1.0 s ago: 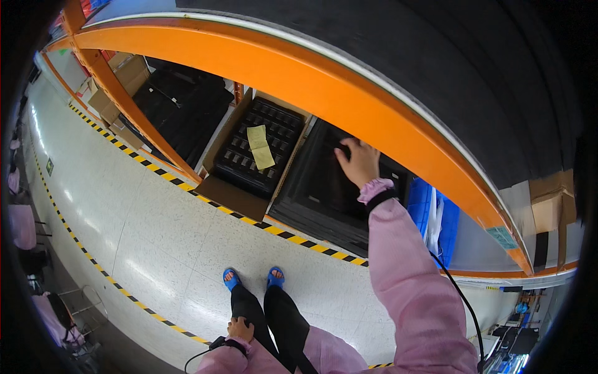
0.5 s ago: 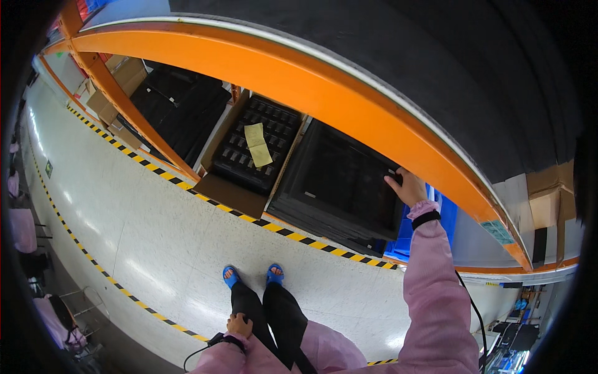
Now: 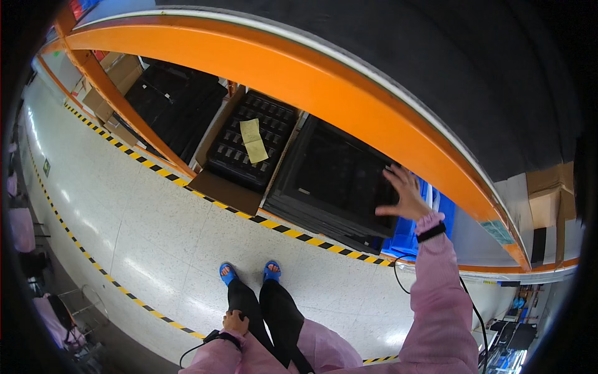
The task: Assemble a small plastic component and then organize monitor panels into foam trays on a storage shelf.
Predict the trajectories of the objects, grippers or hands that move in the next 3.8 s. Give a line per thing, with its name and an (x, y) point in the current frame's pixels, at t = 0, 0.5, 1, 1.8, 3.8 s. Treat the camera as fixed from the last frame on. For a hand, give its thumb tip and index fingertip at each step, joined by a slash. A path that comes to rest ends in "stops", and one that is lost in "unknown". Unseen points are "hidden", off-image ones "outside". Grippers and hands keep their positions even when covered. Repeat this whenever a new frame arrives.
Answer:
left hand: (247, 318)/(239, 313) (248, 318)/(240, 312) (245, 318)/(238, 311) (243, 316)/(236, 307) (238, 295)/(233, 290)
right hand: (381, 203)/(389, 175) (381, 224)/(371, 181) (380, 223)/(387, 187) (273, 335)/(276, 324) outside

